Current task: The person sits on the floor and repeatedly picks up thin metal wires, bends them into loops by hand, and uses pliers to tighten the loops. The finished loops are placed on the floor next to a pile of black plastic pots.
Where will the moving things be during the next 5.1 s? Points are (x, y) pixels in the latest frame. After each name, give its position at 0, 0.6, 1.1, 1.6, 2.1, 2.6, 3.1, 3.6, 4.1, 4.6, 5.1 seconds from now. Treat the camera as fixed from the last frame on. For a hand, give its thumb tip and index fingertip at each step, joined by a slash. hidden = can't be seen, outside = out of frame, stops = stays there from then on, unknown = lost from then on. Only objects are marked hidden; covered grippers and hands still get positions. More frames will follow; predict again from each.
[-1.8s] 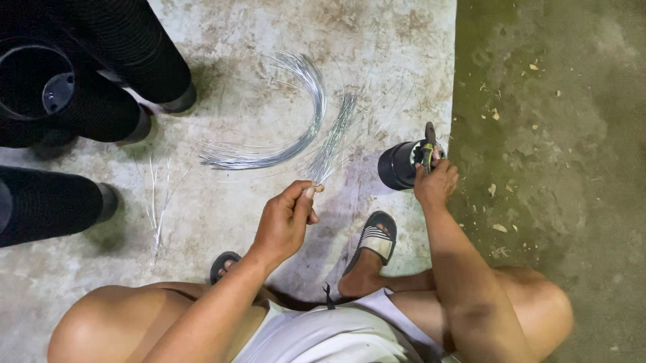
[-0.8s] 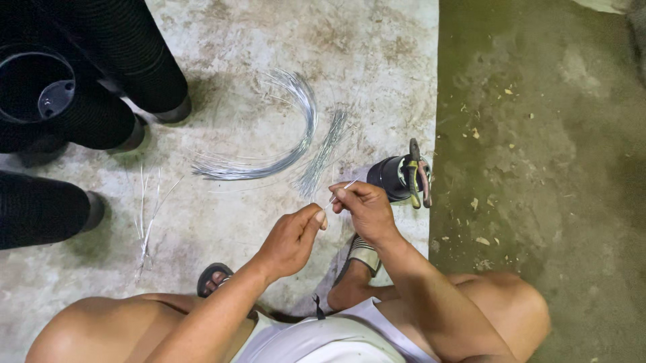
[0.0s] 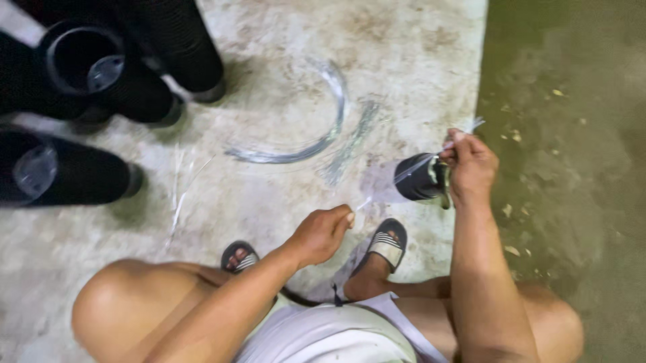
looped thin wire strands: (404, 182) (275, 175) (185, 190) (190, 197) stops
long thin wire strands: hidden hidden hidden hidden hidden (334, 146) (342, 157) (412, 138) (417, 147) (405, 157) (304, 200)
left hand: (350, 219)/(348, 224) (253, 192)/(255, 189) (205, 207)/(189, 195) (307, 164)/(307, 157) (325, 164)/(325, 164) (331, 146)/(329, 146) (338, 156)/(339, 151) (290, 153)/(292, 154) (286, 139)/(288, 140) (259, 141)/(251, 136) (282, 135)/(295, 132)
right hand: (456, 136)/(448, 134) (364, 173)/(363, 165) (349, 198)/(352, 189) (341, 255)/(337, 233) (345, 253)/(341, 231) (350, 232)/(350, 215) (365, 164)/(378, 141) (412, 138)/(403, 130) (416, 144)/(406, 137) (406, 157)/(399, 145) (363, 197)/(354, 177)

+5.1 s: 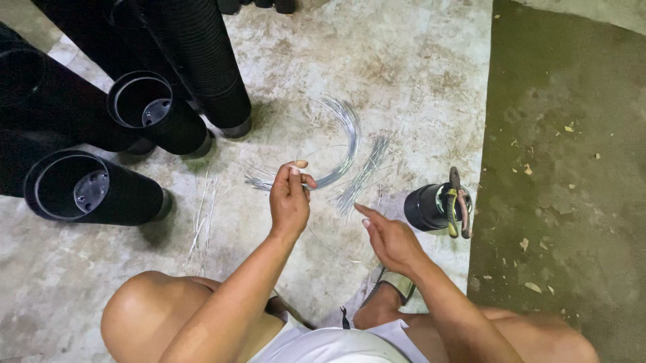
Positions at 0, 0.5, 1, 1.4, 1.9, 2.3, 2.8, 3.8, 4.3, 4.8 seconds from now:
long thin wire strands: (315, 227) (315, 248) (366, 197) (366, 204) (342, 224) (328, 232) (329, 228) (336, 192) (345, 214) (347, 212)
left hand: (295, 168)/(307, 165) (306, 175)/(316, 172) (356, 201)/(360, 197) (362, 208)/(365, 206) (342, 193)/(349, 192) (317, 180)/(326, 180) (221, 170)/(232, 173) (258, 160)/(256, 144) (364, 221)/(359, 213) (361, 224)/(356, 203)
right hand: (371, 224)/(361, 206) (332, 284)/(316, 287) (372, 205)/(374, 186) (371, 205)/(369, 192) (344, 239)/(335, 234) (334, 242)/(329, 245) (367, 250)/(368, 246) (390, 220)/(391, 220) (372, 224)/(375, 225) (367, 222)/(369, 222)

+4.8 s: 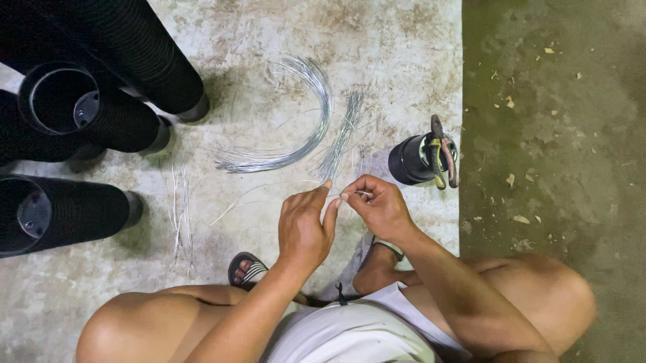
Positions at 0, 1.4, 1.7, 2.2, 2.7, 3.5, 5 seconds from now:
long thin wire strands: (321, 191) (337, 206) (329, 198) (330, 207) (339, 222) (328, 211) (354, 208)
left hand: (337, 201)/(328, 180) (335, 207)/(333, 211) (338, 210)/(337, 222) (337, 220)/(331, 233) (339, 233)/(332, 240) (341, 233)/(334, 233) (344, 216)/(344, 214)
right hand: (346, 195)/(347, 195) (344, 207)/(344, 208) (348, 216)/(348, 211) (350, 229)/(346, 216) (352, 230)/(348, 231) (354, 224)/(349, 226) (363, 196)/(379, 208)

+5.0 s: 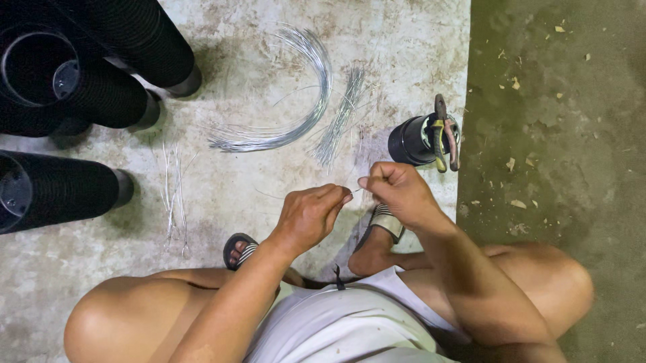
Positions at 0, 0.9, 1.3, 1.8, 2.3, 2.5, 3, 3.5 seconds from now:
long thin wire strands: (354, 192) (568, 117) (334, 164) (296, 156) (286, 157) (290, 158) (315, 173) (330, 181)
short straight wire: hidden hidden hidden (334, 165) (338, 181) (361, 176) (351, 188) (339, 176)
left hand: (344, 199)/(344, 197) (276, 178)/(279, 173) (321, 179)/(326, 168) (295, 163)/(305, 158) (287, 163)/(293, 151) (290, 164)/(295, 153) (314, 172)/(318, 174) (329, 184)/(332, 185)
right hand: (364, 179)/(380, 192) (610, 119)/(600, 143) (352, 152)/(350, 159) (333, 178)/(336, 184) (335, 192)/(344, 194) (356, 204)/(362, 203) (379, 193)/(379, 189) (352, 179)/(347, 172)

